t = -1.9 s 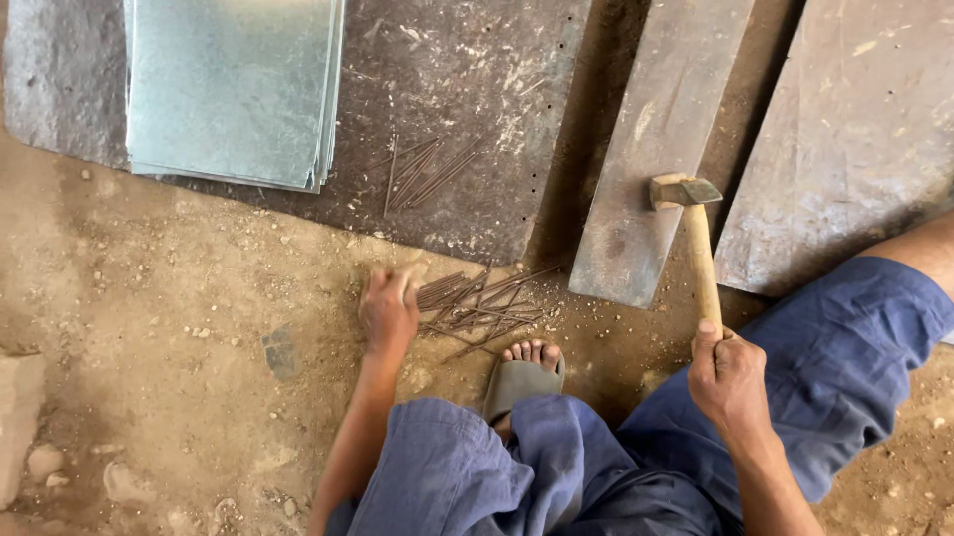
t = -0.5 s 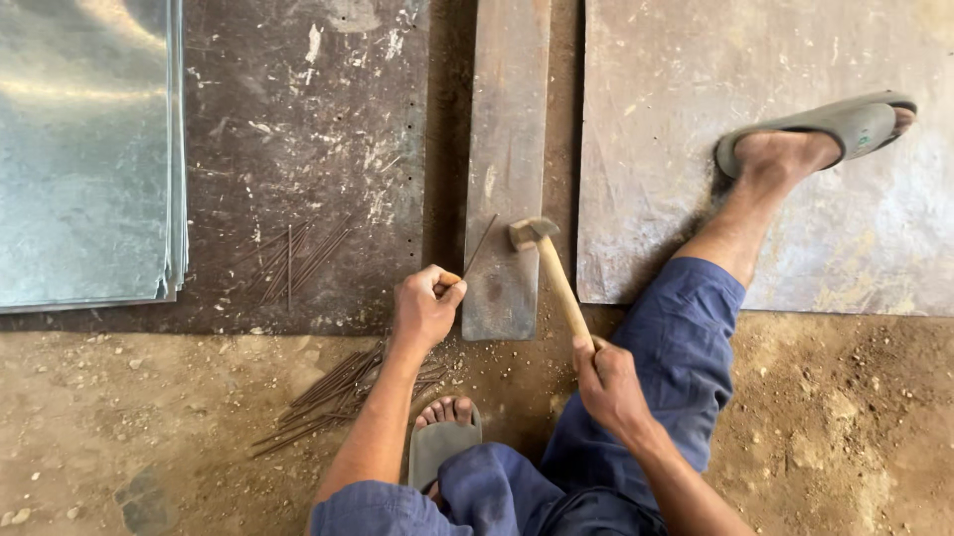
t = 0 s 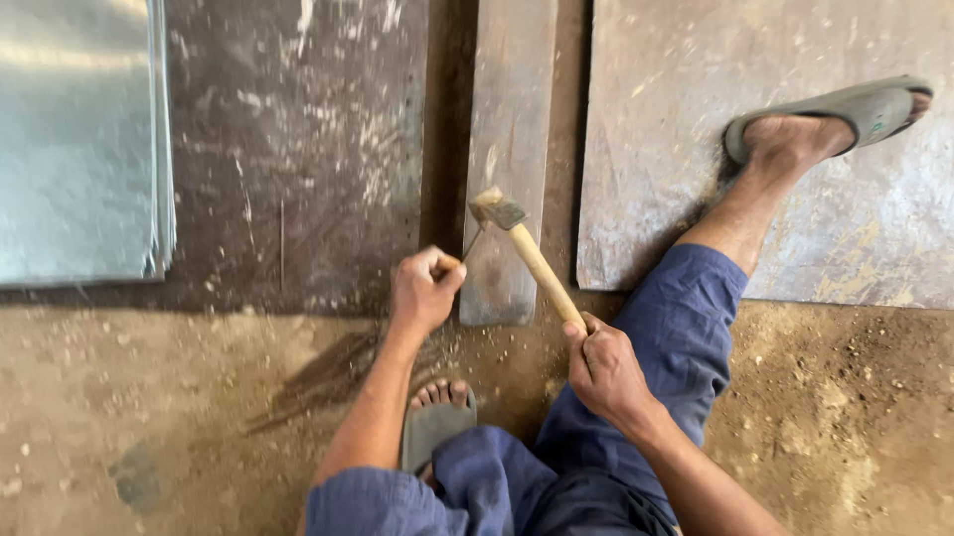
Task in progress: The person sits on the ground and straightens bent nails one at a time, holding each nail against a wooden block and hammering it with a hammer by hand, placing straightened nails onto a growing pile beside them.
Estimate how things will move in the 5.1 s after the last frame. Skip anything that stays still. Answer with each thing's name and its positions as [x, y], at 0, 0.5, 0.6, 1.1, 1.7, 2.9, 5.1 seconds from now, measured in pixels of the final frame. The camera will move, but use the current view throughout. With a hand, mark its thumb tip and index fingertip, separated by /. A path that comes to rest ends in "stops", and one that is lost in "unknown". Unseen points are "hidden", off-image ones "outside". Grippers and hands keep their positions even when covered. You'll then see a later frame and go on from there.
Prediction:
hammer with wooden handle: [529, 256] [524, 256] [540, 258] [559, 230] [551, 225] [539, 232] hidden
left hand: [461, 268]/[455, 268] [457, 273]/[451, 273] [455, 278]/[450, 278] [451, 284]/[447, 284] [447, 281]/[444, 281] [438, 275]/[445, 279] [511, 323]/[509, 319]
right hand: [567, 310]/[585, 342] [566, 325]/[576, 356] [570, 318]/[579, 347] [587, 307]/[588, 341] [586, 303]/[590, 341] [572, 299]/[585, 336] unknown

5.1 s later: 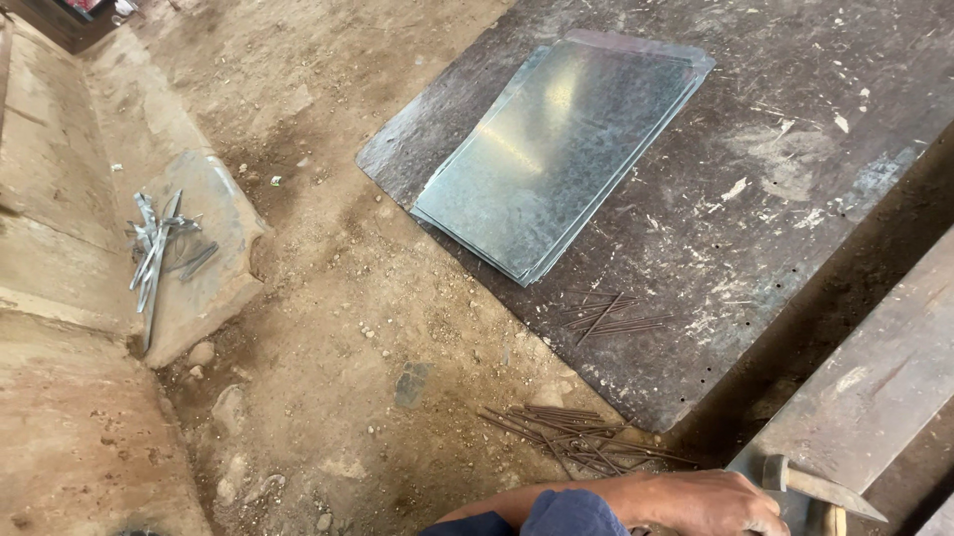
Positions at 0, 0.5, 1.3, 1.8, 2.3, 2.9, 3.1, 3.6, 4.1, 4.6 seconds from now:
hammer with wooden handle: hidden hidden [884, 512] [901, 507] [907, 500] [908, 496] [873, 499] [931, 520] [902, 492] [875, 499]
long rusty nail: hidden hidden [777, 439] [777, 446] [776, 446] [773, 445] [760, 450] [773, 448] [774, 441] [762, 444]
left hand: outside outside [748, 457]/[743, 453] [747, 464]/[737, 456] [747, 467]/[738, 460] [746, 468]/[738, 461] [743, 467]/[736, 462] [739, 465]/[735, 461] [740, 457]/[738, 455] [737, 452]/[733, 458]

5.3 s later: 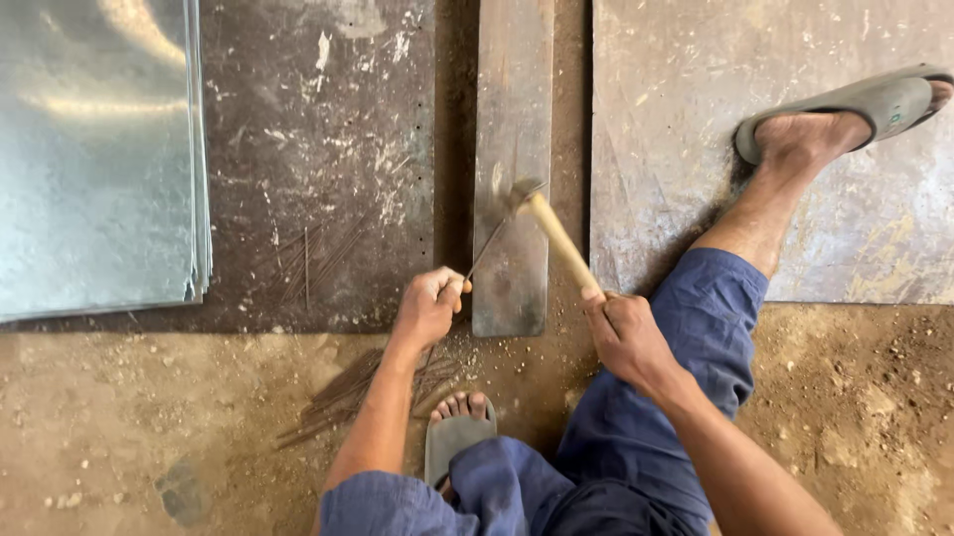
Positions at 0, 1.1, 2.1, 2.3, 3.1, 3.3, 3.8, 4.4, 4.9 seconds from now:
hammer with wooden handle: [553, 234] [547, 264] [562, 277] [560, 276] [561, 277] [560, 278] [565, 287] [583, 247] [535, 273]
long rusty nail: [484, 249] [459, 276] [359, 275] [336, 275] stops
long rusty nail: hidden hidden hidden [344, 380] [336, 261] [439, 279] [484, 261] [487, 253] [481, 268]
left hand: [460, 282]/[465, 290] [442, 269]/[450, 262] [336, 398]/[323, 392] [336, 400]/[326, 397] [335, 270]/[323, 272] [426, 301]/[421, 297] [469, 292]/[459, 291] stops
right hand: [583, 303]/[597, 337] [584, 327]/[601, 356] [582, 332]/[590, 365] [578, 333]/[588, 366] [577, 336]/[585, 368] [578, 336]/[588, 367] [586, 345]/[591, 380] [597, 317]/[597, 347] [575, 334]/[591, 360]

